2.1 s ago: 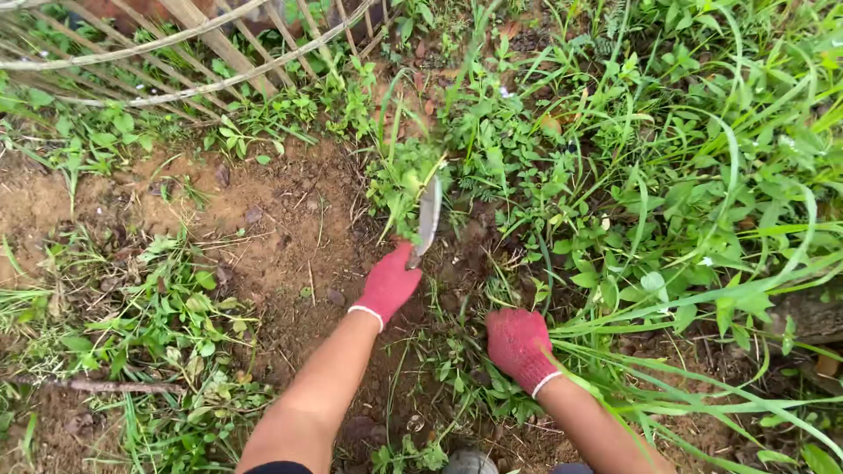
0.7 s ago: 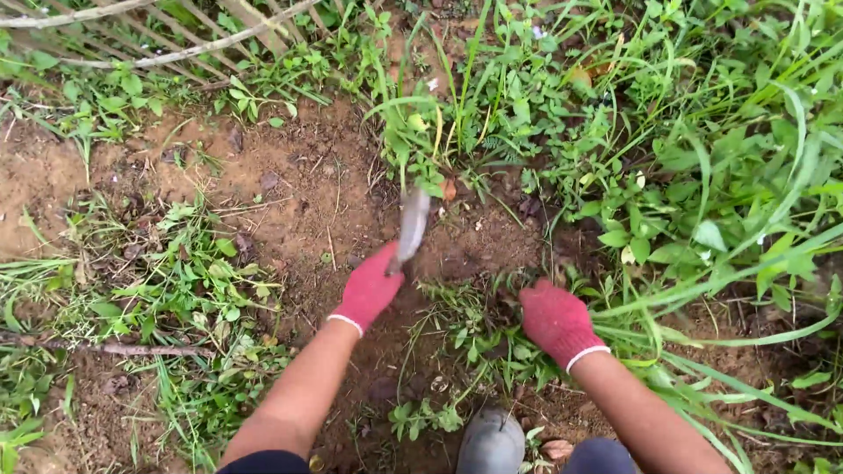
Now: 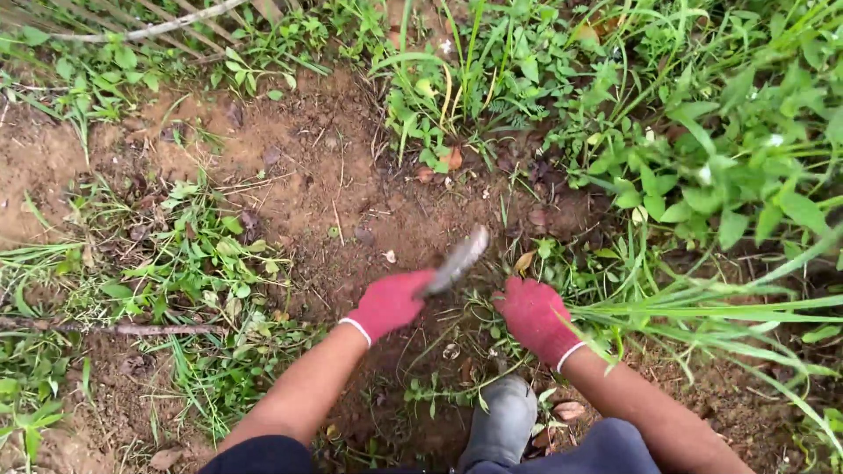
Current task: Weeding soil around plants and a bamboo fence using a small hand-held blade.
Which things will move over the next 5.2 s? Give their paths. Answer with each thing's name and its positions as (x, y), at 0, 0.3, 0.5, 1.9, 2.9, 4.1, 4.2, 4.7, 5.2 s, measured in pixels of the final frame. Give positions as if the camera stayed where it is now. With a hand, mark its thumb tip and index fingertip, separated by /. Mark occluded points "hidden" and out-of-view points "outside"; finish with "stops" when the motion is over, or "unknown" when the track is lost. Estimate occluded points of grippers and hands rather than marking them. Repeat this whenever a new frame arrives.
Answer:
small curved weeding knife: (456, 263) (453, 256) (451, 287) (483, 242) (503, 269) (568, 253) (580, 205) (517, 266) (444, 189)
clump of cut leafy weeds: (527, 309) (537, 308) (540, 301) (547, 346) (532, 339) (531, 350) (529, 351) (526, 347) (571, 321)
left hand: (421, 299)/(434, 269) (419, 299)/(434, 266) (420, 302)/(423, 267) (436, 287)/(468, 266) (462, 271)/(483, 248) (515, 260)/(547, 250) (522, 238)/(551, 231) (464, 266)/(500, 259) (425, 256)/(436, 224)
right hand: (500, 306)/(504, 303) (550, 307)/(543, 303) (580, 309)/(571, 301) (527, 351)/(535, 326) (563, 330)/(553, 317) (571, 317)/(572, 315) (569, 320)/(571, 317) (555, 355)/(559, 358) (486, 321)/(494, 280)

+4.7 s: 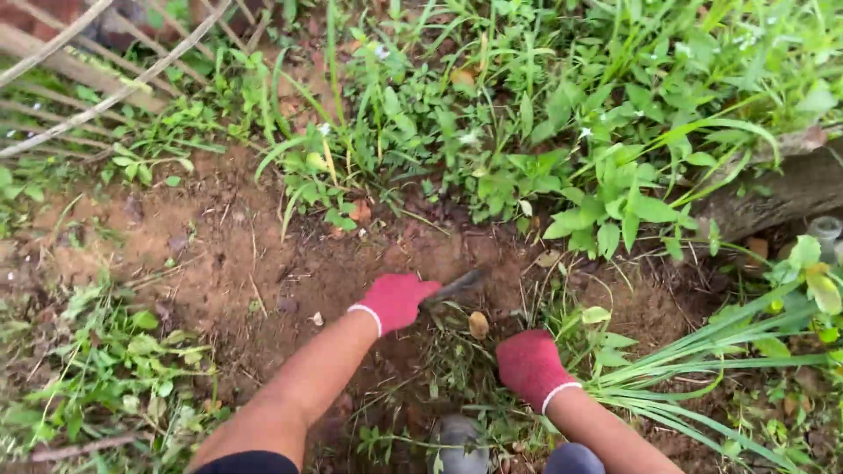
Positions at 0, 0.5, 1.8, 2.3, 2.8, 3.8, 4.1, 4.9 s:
small curved weeding knife: (454, 286) (369, 229) (412, 335) (433, 330) (413, 271) (561, 196) (603, 232) (479, 310)
clump of cut leafy weeds: (481, 362) (507, 329) (531, 316) (534, 307) (548, 308) (536, 377) (524, 385) (518, 397)
left hand: (405, 297)/(439, 282) (364, 296)/(369, 263) (370, 365)/(392, 333) (394, 355)/(421, 327) (388, 314)/(396, 280) (493, 252)/(516, 219) (523, 253)/(555, 234) (434, 319)/(462, 307)
right hand: (510, 362)/(515, 364) (432, 347)/(433, 305) (472, 371)/(490, 341) (494, 340)/(489, 331) (517, 355)/(512, 342) (546, 321)/(554, 310) (522, 355)/(520, 350) (524, 394)/(518, 377)

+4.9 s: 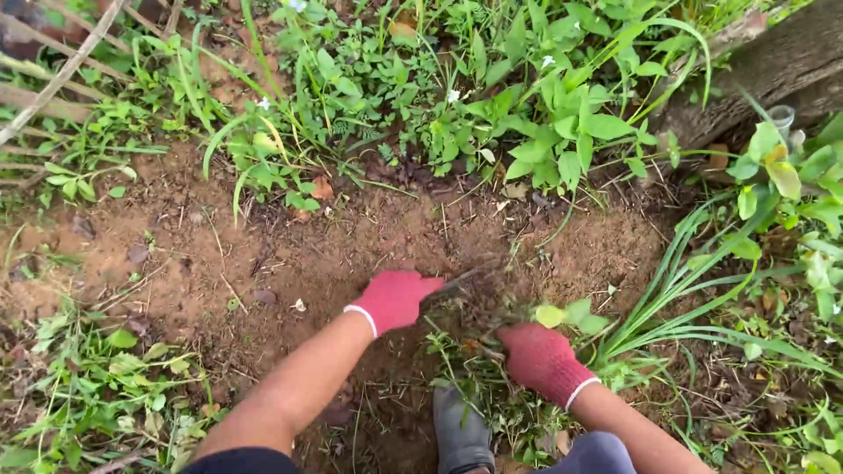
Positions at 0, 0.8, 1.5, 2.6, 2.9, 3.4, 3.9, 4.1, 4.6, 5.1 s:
small curved weeding knife: (457, 283) (402, 248) (207, 314) (402, 327) (385, 290) (394, 266) (382, 342) (353, 246) (285, 278) outside
bunch of long-bladed grass and weeds: (652, 316) (652, 316) (652, 316) (567, 317) (563, 339) (564, 300) (568, 287) (563, 286) (505, 297) (232, 391)
clump of cut leafy weeds: (507, 362) (487, 320) (234, 271) hidden hidden hidden hidden hidden hidden hidden
left hand: (412, 300)/(440, 283) (370, 293)/(380, 262) (217, 357)/(215, 339) (370, 355)/(401, 327) (350, 344)/(365, 317) (360, 309)/(375, 274) (355, 377)/(371, 339) (361, 303)/(352, 266) (278, 326)/(277, 299) outside
right hand: (513, 358)/(504, 342) (509, 327)/(505, 291) (547, 335)/(549, 320) (544, 247)/(550, 226) (497, 325)/(500, 250) (548, 296)/(553, 275) (543, 254)/(555, 235) (534, 257)/(543, 233) (477, 276)/(475, 251) (176, 383)/(121, 321)

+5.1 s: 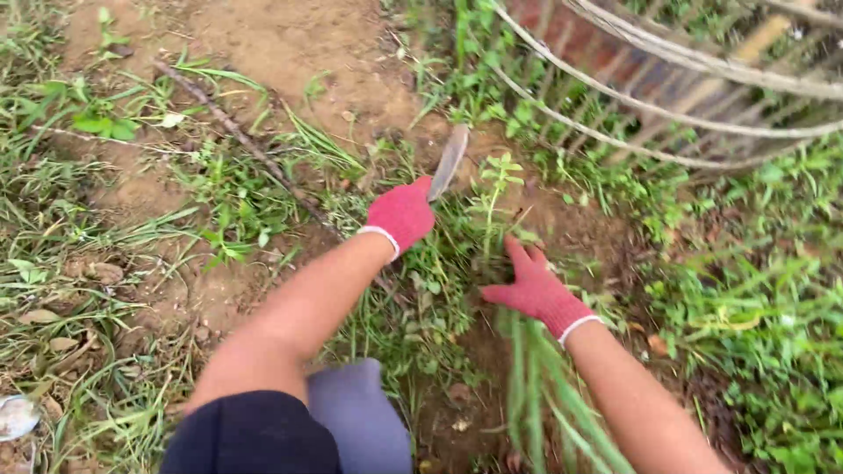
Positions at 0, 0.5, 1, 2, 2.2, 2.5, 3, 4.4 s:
small curved weeding knife: (448, 163) (399, 219) (405, 176) (570, 210) (584, 268) (588, 271) (549, 208) (582, 242)
bunch of long-bladed grass and weeds: (529, 349) (398, 269) stops
handful of cut weeds and grass: hidden hidden (567, 282) (567, 282) (567, 282) (567, 282) (567, 282) (574, 298)
left hand: (422, 207)/(426, 187) (380, 233)/(377, 228) (389, 217)/(381, 201) (548, 250)/(546, 220) (550, 286)/(564, 267) (544, 280)/(567, 270) (537, 247)/(538, 223) (548, 264)/(564, 248)
right hand: (489, 296)/(506, 235) (530, 311)/(532, 291) (575, 347)/(564, 327) (623, 278)/(622, 278) (627, 283)/(628, 278) (634, 282)/(631, 282) (608, 321)/(610, 314) (609, 363)/(598, 350)

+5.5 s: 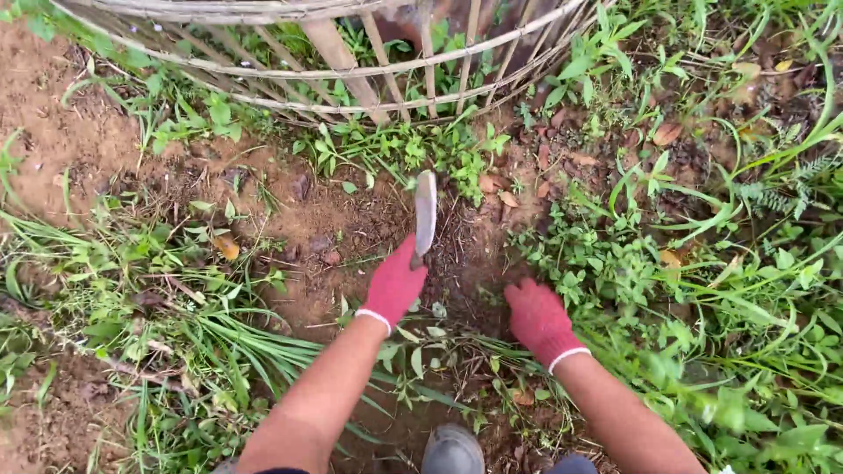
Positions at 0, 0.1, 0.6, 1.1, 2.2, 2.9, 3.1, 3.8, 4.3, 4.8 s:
small curved weeding knife: (424, 216) (458, 314) (470, 234) (489, 293) (519, 197) (525, 274) (504, 173) (496, 281) (515, 250) (485, 210)
left hand: (421, 274)/(425, 236) (425, 300)/(449, 285) (442, 295)/(465, 266) (449, 317)/(476, 291) (498, 242)/(504, 209) (482, 281)/(523, 263) (491, 243)/(503, 214) (473, 295)/(488, 287) (456, 281)/(488, 267) (479, 252)/(473, 213)
right hand: (520, 311)/(514, 296) (516, 321)/(517, 302) (531, 322)/(527, 308) (504, 329)/(502, 311) (554, 260)/(560, 256) (557, 292)/(548, 279) (554, 309)/(553, 304) (520, 299)/(538, 256) (552, 319)/(542, 297) (543, 348)/(537, 334)

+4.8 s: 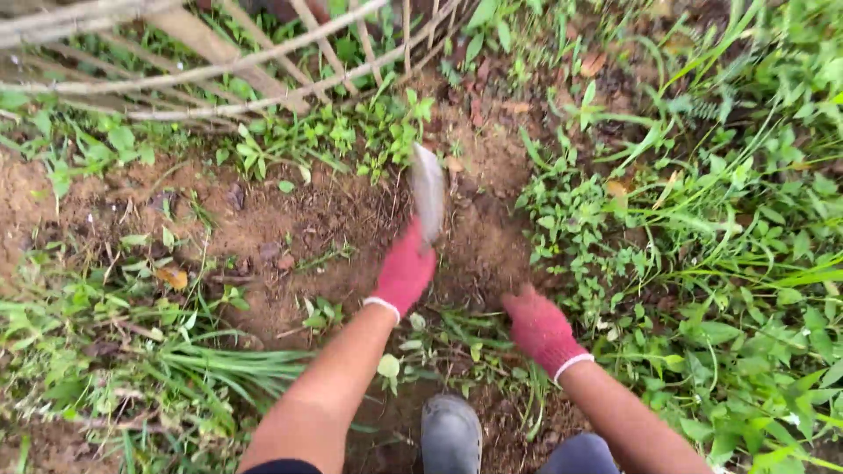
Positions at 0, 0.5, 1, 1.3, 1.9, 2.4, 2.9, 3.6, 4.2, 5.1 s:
small curved weeding knife: (427, 195) (472, 298) (414, 275) (315, 256) (265, 286) (421, 342) (456, 298) (405, 299) (469, 193) (515, 112)
handful of cut weeds and grass: (454, 345) (454, 345) (431, 356) (392, 322) (310, 280) (208, 249) (208, 249) (208, 249) hidden hidden
left hand: (430, 239)/(415, 200) (425, 310)/(457, 293) (367, 319)/(395, 291) (320, 314)/(304, 274) (245, 334)/(257, 298) (385, 372)/(401, 346) (411, 349)/(438, 318) (381, 341)/(380, 318) (439, 232)/(443, 197) (513, 171)/(514, 137)
right hand: (517, 320)/(509, 307) (514, 346)/(503, 319) (501, 365)/(484, 334) (417, 333)/(413, 277) (474, 313)/(485, 289) (517, 345)/(519, 310) (551, 384)/(553, 351) (475, 272)/(464, 252) (536, 209)/(537, 213) (590, 252)/(591, 248)

